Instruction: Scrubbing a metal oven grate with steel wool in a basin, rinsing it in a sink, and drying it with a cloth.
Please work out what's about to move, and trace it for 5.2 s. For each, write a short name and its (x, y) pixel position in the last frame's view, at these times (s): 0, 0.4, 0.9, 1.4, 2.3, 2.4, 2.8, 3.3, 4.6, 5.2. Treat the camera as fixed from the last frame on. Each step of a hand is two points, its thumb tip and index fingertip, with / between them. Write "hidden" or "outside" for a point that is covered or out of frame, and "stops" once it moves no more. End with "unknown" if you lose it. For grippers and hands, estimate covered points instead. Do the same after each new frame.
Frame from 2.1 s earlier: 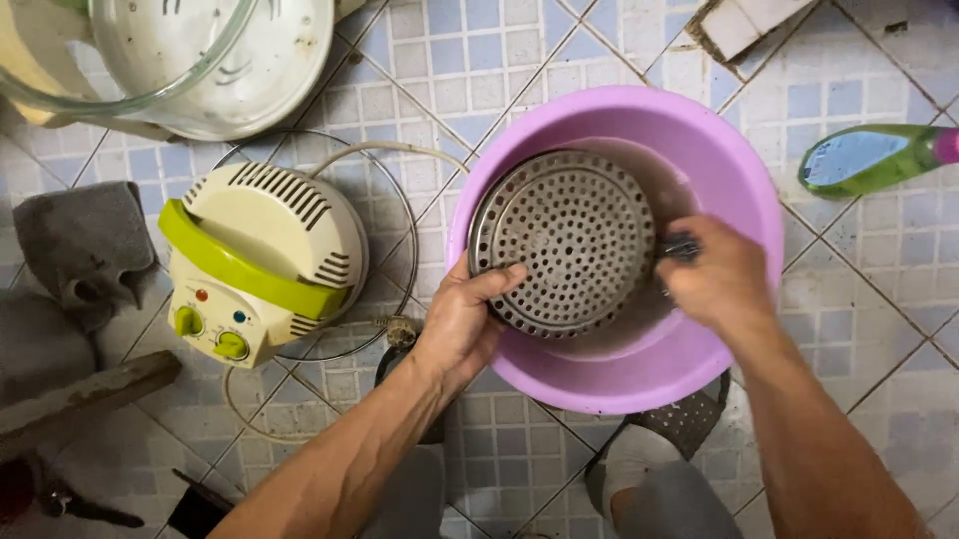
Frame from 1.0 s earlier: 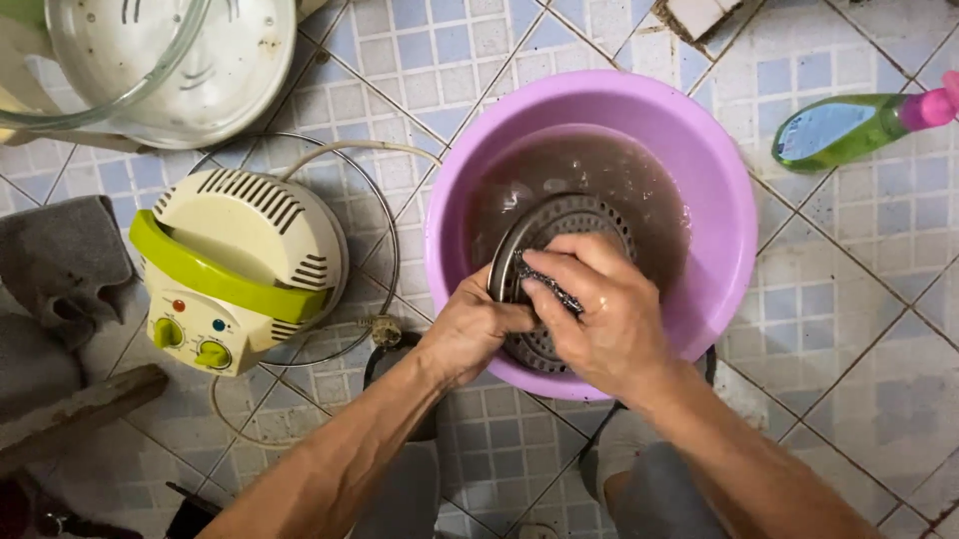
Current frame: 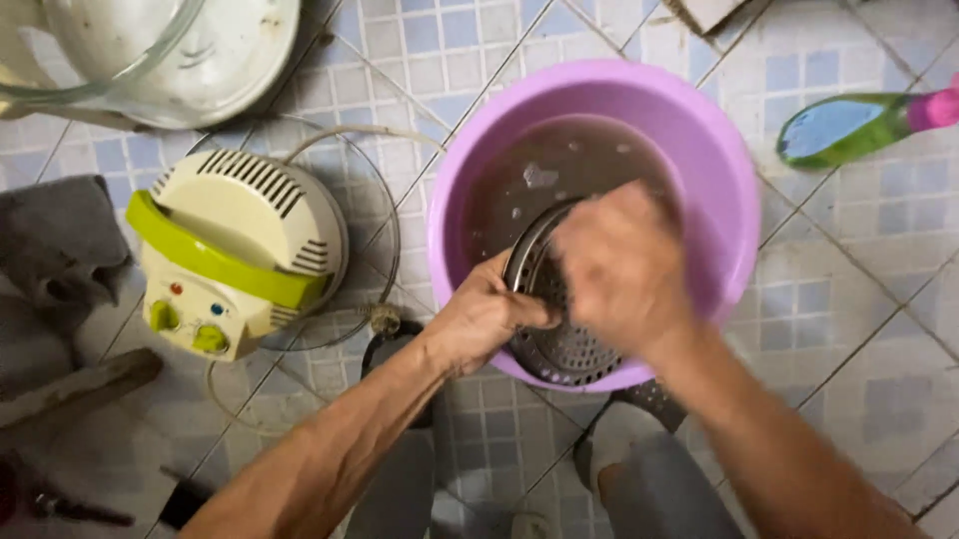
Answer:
round perforated metal grate: (571, 293) (566, 302) (561, 300) (548, 243) (529, 255) (528, 252) (535, 242) (539, 253) (546, 226) (561, 260)
steel wool scrubber: hidden hidden hidden (648, 216) (634, 237) (625, 230) (616, 252) (550, 235) (623, 234) (609, 255)
left hand: (565, 321)/(565, 275) (559, 320)/(564, 259) (555, 313)/(561, 251) (523, 280)/(513, 240) (506, 287)/(510, 238) (505, 287)/(504, 233) (522, 292)/(516, 229) (534, 291)/(525, 242) (535, 286)/(539, 233) (554, 295)/(575, 268)
right hand: (572, 243)/(560, 258) (560, 249)/(553, 260) (560, 250)/(552, 252) (638, 228)/(640, 204) (598, 270)/(618, 213) (607, 260)/(630, 196) (591, 259)/(596, 221) (536, 218)/(532, 213) (592, 240)/(634, 188) (576, 222)/(593, 199)

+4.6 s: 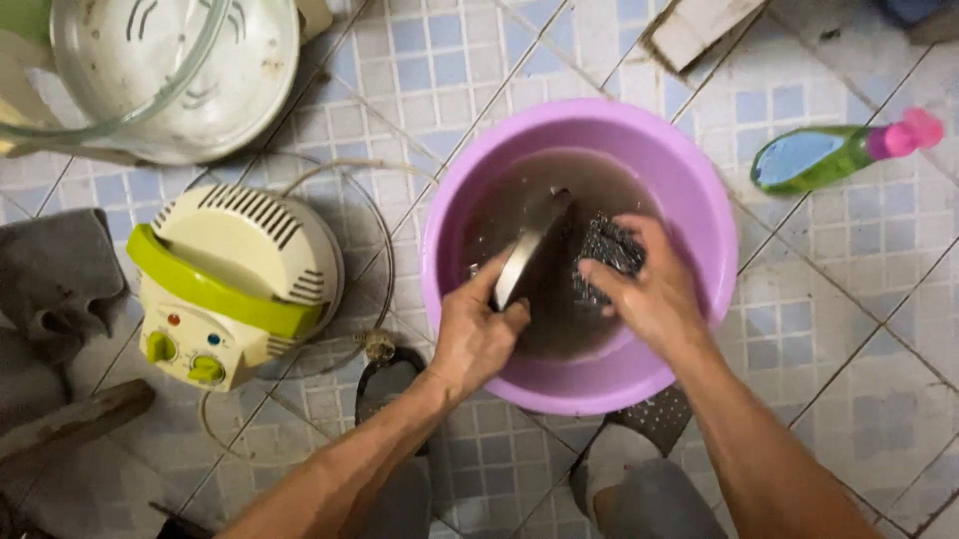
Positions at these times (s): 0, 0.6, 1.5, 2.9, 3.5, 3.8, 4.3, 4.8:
round perforated metal grate: (535, 252) (551, 284) (553, 274) (560, 313) (578, 309) (568, 307) (574, 301) (580, 311)
steel wool scrubber: (608, 258) (595, 279) (612, 265) (592, 301) (624, 273) (593, 314) (619, 258) (629, 290)
left hand: (526, 309)/(528, 259) (545, 318)/(564, 292) (532, 334)/(554, 304) (565, 338)/(567, 341) (565, 351)/(576, 319) (557, 358)/(566, 353) (560, 347)/(571, 323) (558, 351)/(563, 345)
right hand: (579, 264)/(617, 213) (562, 249)/(577, 227) (593, 288)/(606, 253) (570, 292)/(570, 274) (602, 251)/(601, 252) (574, 302)/(573, 294) (599, 246)/(597, 256) (604, 255)/(608, 272)

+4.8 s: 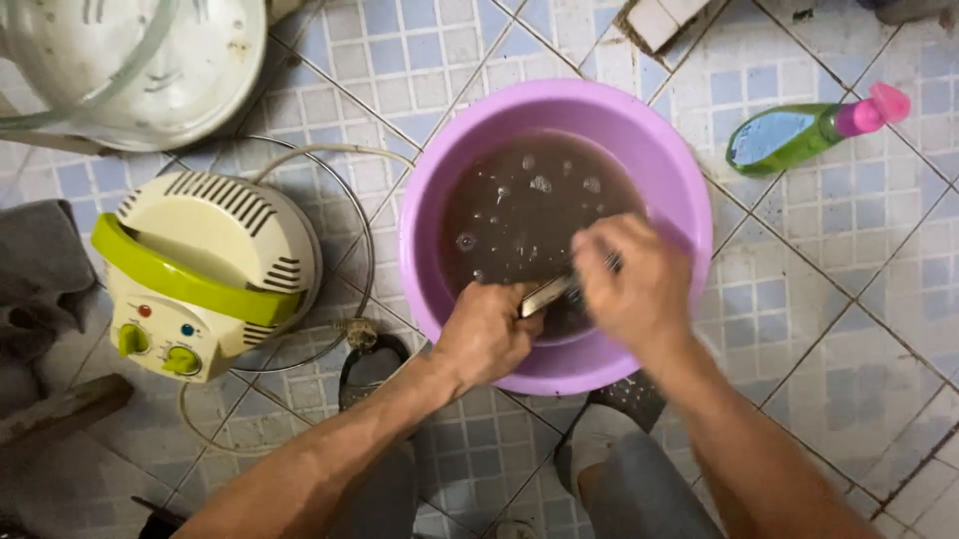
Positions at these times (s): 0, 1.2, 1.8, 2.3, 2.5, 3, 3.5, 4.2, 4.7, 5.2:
round perforated metal grate: (556, 290) (549, 297) (539, 294) (544, 299) (542, 299) (545, 296) (537, 287) (517, 303) (531, 307) (537, 306)
steel wool scrubber: (602, 266) (593, 252) (590, 267) (588, 279) (590, 278) (592, 280) (588, 276) (554, 265) (574, 266) (589, 272)
left hand: (535, 330)/(540, 324) (527, 334)/(530, 337) (522, 326)/(517, 335) (525, 332)/(518, 341) (527, 329)/(522, 334) (533, 321)/(525, 333) (528, 315)/(515, 332) (527, 323)/(512, 335) (533, 326)/(523, 338) (523, 324)/(509, 341)
right hand: (577, 232)/(581, 250) (566, 224)/(585, 252) (514, 251)/(543, 280) (573, 230)/(592, 276) (578, 227)/(591, 268) (580, 232)/(595, 277) (575, 224)/(586, 266) (527, 248)/(531, 263) (548, 239)/(564, 276) (504, 262)/(534, 291)

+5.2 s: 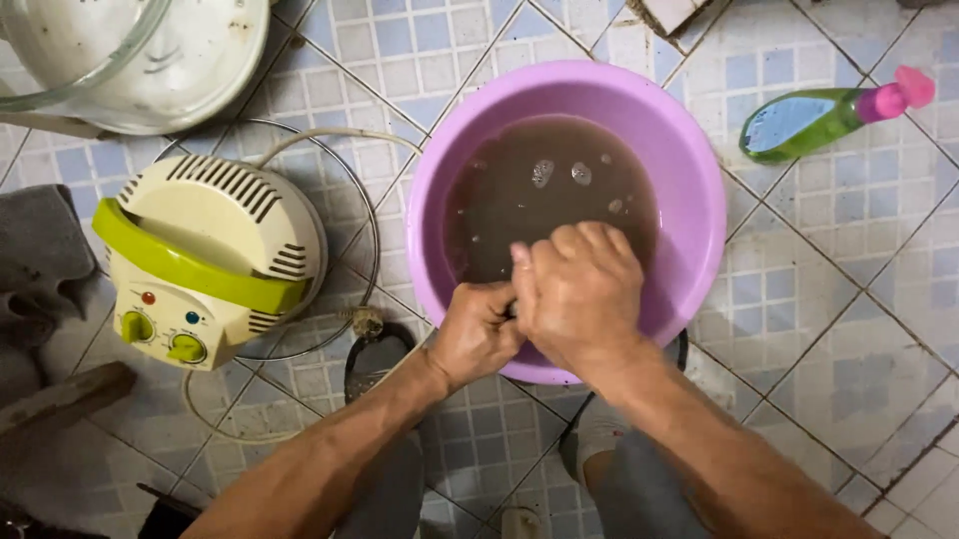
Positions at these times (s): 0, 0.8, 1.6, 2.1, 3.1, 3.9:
steel wool scrubber: (603, 262) (622, 271) (569, 270) (570, 267) (574, 261) (568, 275)
left hand: (533, 314)/(519, 330) (549, 319)/(528, 334) (547, 310)/(523, 327) (559, 311)/(549, 312) (545, 317)/(533, 325) (548, 315)/(537, 331)
right hand: (518, 250)/(547, 280) (612, 218)/(602, 254) (539, 238)/(562, 277) (550, 233)/(570, 274) (538, 231)/(568, 270) (537, 248)/(567, 284)

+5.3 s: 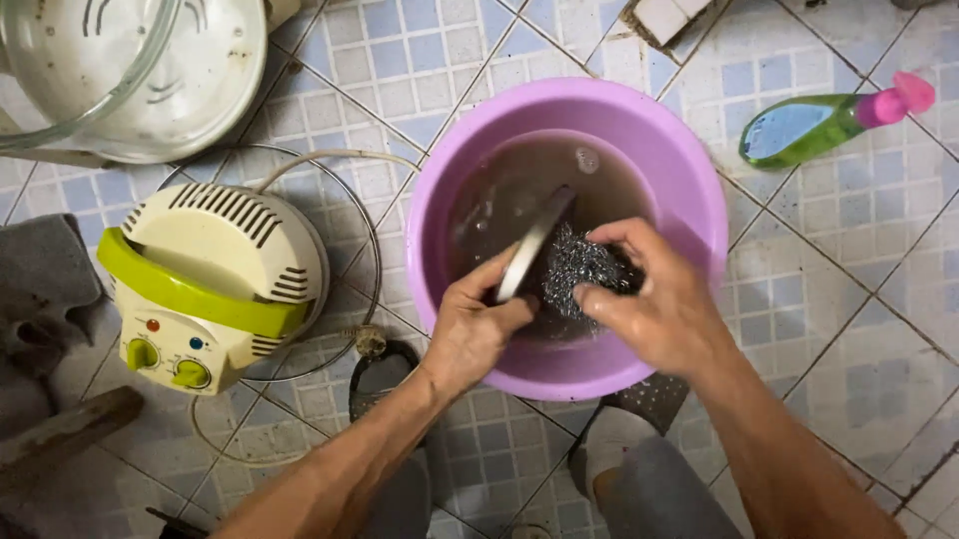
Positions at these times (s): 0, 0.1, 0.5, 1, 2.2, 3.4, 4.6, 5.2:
round perforated metal grate: (536, 244) (542, 251) (540, 270) (564, 267) (624, 264) (635, 262) (677, 306) (671, 324)
steel wool scrubber: (584, 269) (580, 291) (572, 275) hidden hidden hidden hidden hidden
left hand: (546, 305)/(539, 243) (546, 308)/(545, 245) (541, 321)/(551, 283) (558, 327)/(565, 272) (539, 275)/(527, 252) (515, 230)/(531, 189) (527, 351)/(477, 202) (538, 371)/(484, 279)
right hand: (586, 306)/(593, 243) (556, 315)/(573, 259) (538, 252)/(554, 252) (645, 224)/(624, 220) (697, 257)/(725, 203) (760, 287)/(755, 262) (850, 457)/outside (875, 460)/outside

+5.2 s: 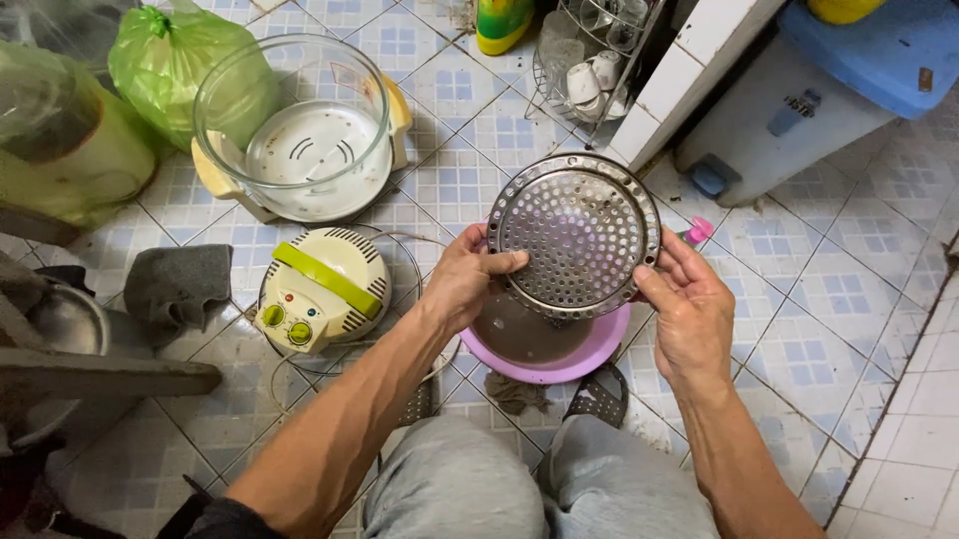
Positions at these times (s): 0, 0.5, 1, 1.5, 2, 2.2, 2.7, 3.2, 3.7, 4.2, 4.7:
round perforated metal grate: (574, 235) (573, 247) (565, 262) (517, 257) (508, 279) (518, 294) (517, 308) stops
steel wool scrubber: hidden hidden hidden hidden (574, 291) (539, 289) (541, 278) (523, 292) (546, 281) (535, 280) (546, 289)
left hand: (529, 260)/(510, 234) (536, 276)/(517, 262) (535, 251)/(533, 241) (497, 266)/(497, 247) (502, 289)/(499, 266) (515, 308)/(515, 281) (519, 320)/(516, 299) (520, 318)/(516, 302) (521, 311)/(514, 294) stops
right hand: (634, 269)/(664, 222) (638, 261)/(658, 221) (624, 255)/(629, 224) (559, 297)/(561, 274) (562, 300)/(577, 288) (532, 301)/(546, 277) (534, 274)/(547, 268) (513, 286)/(520, 286) (538, 286)/(549, 272) (527, 279)/(532, 269) (544, 286)/(550, 278)

